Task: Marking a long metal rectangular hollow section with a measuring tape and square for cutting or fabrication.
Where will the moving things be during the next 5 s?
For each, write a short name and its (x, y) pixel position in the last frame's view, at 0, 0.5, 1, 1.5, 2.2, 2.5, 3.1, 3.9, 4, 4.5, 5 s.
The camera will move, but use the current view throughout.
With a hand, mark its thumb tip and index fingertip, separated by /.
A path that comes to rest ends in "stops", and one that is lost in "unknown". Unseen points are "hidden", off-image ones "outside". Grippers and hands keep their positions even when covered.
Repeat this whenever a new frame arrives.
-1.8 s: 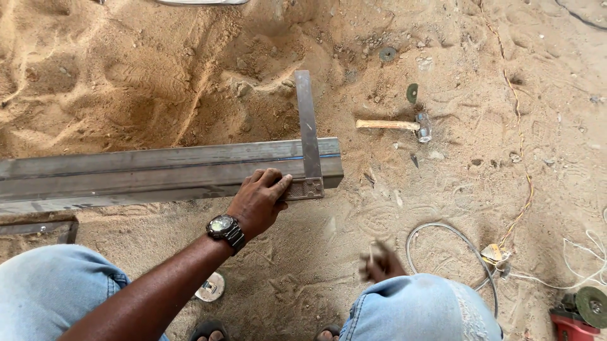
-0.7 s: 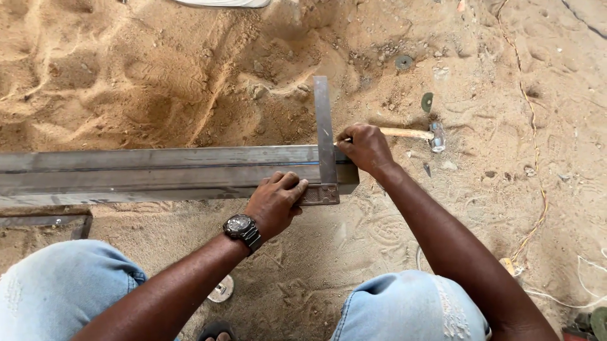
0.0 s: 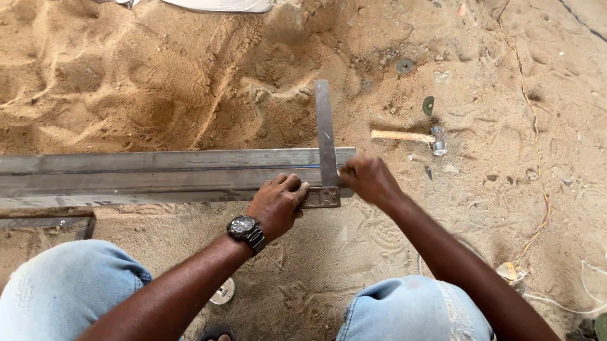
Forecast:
steel try square: (327, 154) (325, 154) (325, 154) (255, 136) (274, 164) (274, 165) (275, 164) (271, 162) (270, 162) (270, 162) (277, 164)
small white chalk stick: (339, 172) (340, 145) hidden hidden (344, 117) (340, 122) (325, 133) (286, 152) (286, 152) (284, 156) (310, 180)
left hand: (302, 212)/(307, 184) (302, 211)/(305, 184) (302, 206)/(305, 184) (243, 198)/(240, 174) (247, 222)/(252, 195) (247, 221)/(253, 197) (247, 221)/(254, 198) (242, 213)/(250, 194) (242, 212)/(250, 194) (240, 211)/(248, 195) (248, 214)/(255, 196)
right hand: (343, 169)/(346, 176) (340, 147)/(341, 142) (349, 200)/(350, 200) (357, 125)/(362, 122) (350, 118)/(351, 115) (345, 121)/(348, 117) (329, 132)/(330, 129) (288, 154)/(290, 149) (288, 152)/(290, 147) (292, 159)/(291, 163) (313, 180)/(315, 179)

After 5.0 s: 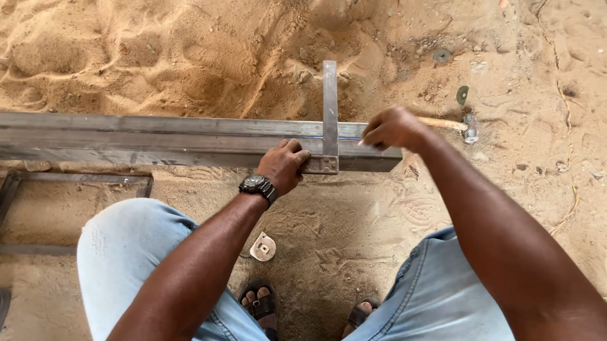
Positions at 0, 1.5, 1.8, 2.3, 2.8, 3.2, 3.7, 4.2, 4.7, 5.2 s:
steel try square: (330, 128) (345, 130) (345, 129) (345, 128) (347, 128) (346, 125) stops
small white chalk stick: (361, 142) (366, 120) (356, 120) (353, 119) (356, 116) (362, 103) (367, 95) (372, 97) (370, 97) hidden
left hand: (301, 171)/(308, 156) (318, 170)/(323, 157) (319, 167)/(323, 157) (321, 165)/(322, 157) (316, 173)/(324, 155) stops
right hand: (365, 141)/(366, 141) (372, 122)/(372, 119) (359, 122)/(359, 118) (355, 121)/(357, 117) (361, 116)/(359, 115) (364, 105)/(365, 101) (372, 98)/(372, 96) stops

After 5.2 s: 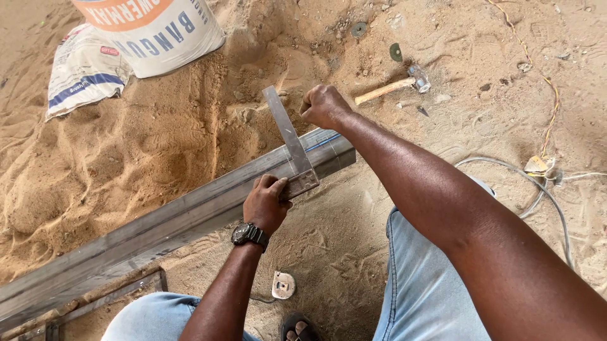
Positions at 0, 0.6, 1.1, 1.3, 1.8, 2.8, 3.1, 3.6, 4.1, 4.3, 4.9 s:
steel try square: (294, 145) (286, 145) (201, 94) (185, 104) (200, 113) (209, 116) (213, 116) (218, 117) (216, 119) (212, 121) (206, 127)
small white chalk stick: hidden hidden hidden hidden hidden (315, 190) (298, 168) (299, 177) (301, 186) (301, 189) hidden
left hand: (291, 204)/(287, 180) (289, 199)/(285, 179) (229, 150)/(213, 130) (222, 148)/(200, 134) (228, 155)/(207, 143) (233, 161)/(214, 146) (235, 163)/(215, 148) (236, 163)/(215, 147) (239, 164)/(219, 148) (244, 164)/(225, 148) (266, 167)/(254, 146)
right hand: (306, 116)/(305, 115) (309, 93)/(305, 94) (314, 200)/(315, 197) (310, 195)/(309, 193) (308, 189)/(304, 188) (301, 171)/(296, 171) (299, 167)/(294, 168) (304, 181)/(303, 181) (310, 180)/(309, 176) (303, 189)/(300, 188) (316, 102)/(316, 109)

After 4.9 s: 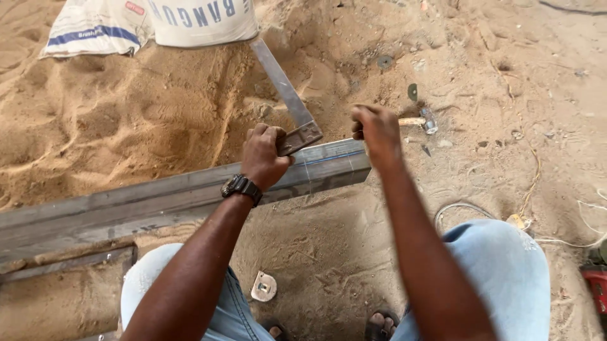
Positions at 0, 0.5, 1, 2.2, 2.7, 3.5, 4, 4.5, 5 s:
steel try square: (292, 102) (398, 63) (404, 178) (386, 178) (386, 178) (386, 178) (391, 184) (397, 185) (417, 189)
long rectangular steel tube: (185, 199) (185, 199) (185, 199) (205, 187) (204, 197) (206, 206) stops
left hand: (291, 159)/(285, 137) (312, 184)/(302, 123) (285, 205)/(269, 152) (243, 199)/(255, 182) (232, 207)/(243, 182) (238, 219)/(248, 214) (273, 219)/(275, 230) (352, 247)/(348, 247) (388, 245)/(405, 243)
right hand: (358, 111)/(354, 117) (417, 95)/(417, 101) (393, 159)/(397, 163) (374, 159)/(375, 166) (372, 144)/(372, 165) (401, 183)/(414, 188) (399, 214)/(407, 211) (416, 183)/(425, 197) (450, 181)/(445, 182)

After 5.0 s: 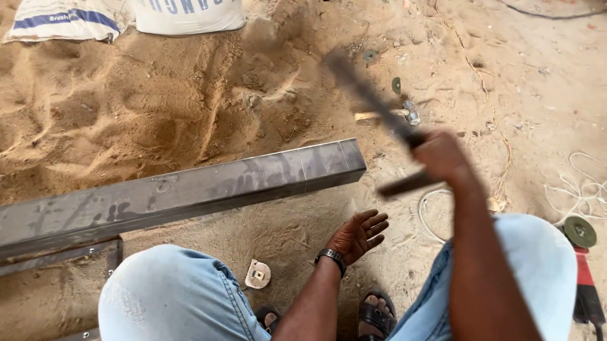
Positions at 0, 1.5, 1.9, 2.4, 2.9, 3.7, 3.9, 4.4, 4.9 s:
steel try square: (384, 112) (317, 157) (318, 147) (323, 145) (324, 143) (317, 151) stops
small white chalk stick: hidden (321, 192) (322, 187) (325, 186) (327, 186) (332, 189) (318, 183) (317, 186) (320, 174)
left hand: (360, 211)/(375, 211) (268, 193)/(279, 183) (268, 192)/(278, 183) (271, 191)/(278, 184) (272, 190)/(279, 183) stops
right hand: (413, 150)/(408, 151) (307, 187)/(312, 185) (310, 179)/(315, 183) (311, 177)/(316, 183) (312, 176)/(316, 183) (325, 191)/(325, 180) (320, 189)/(321, 183) (318, 185)/(316, 183) (320, 174)/(322, 175)

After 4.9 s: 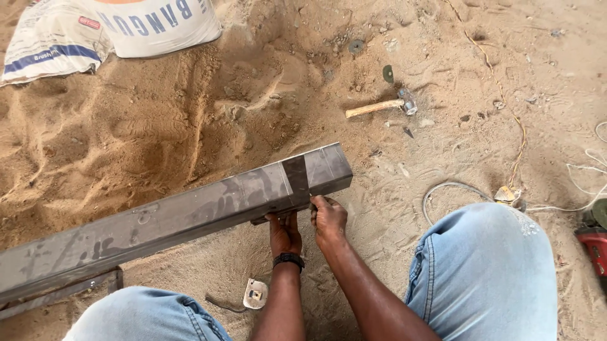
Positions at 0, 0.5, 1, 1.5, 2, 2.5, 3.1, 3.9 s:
steel try square: (299, 182) (298, 183) (296, 184) (301, 185) (309, 184) (309, 185) (300, 191) (362, 223)
left hand: (266, 216)/(276, 203) (265, 217)/(276, 204) (264, 218)/(275, 205) (265, 217)/(275, 204) (268, 220)/(277, 207) (271, 221)/(281, 208) (272, 230)/(282, 221) (351, 224)/(355, 216)
right hand: (312, 199)/(314, 200) (321, 209)/(321, 210) (311, 207)/(310, 206) (314, 200)/(314, 201) (343, 149)/(340, 150) (418, 179)/(413, 181) (351, 196)/(345, 196) (372, 213)/(370, 215)

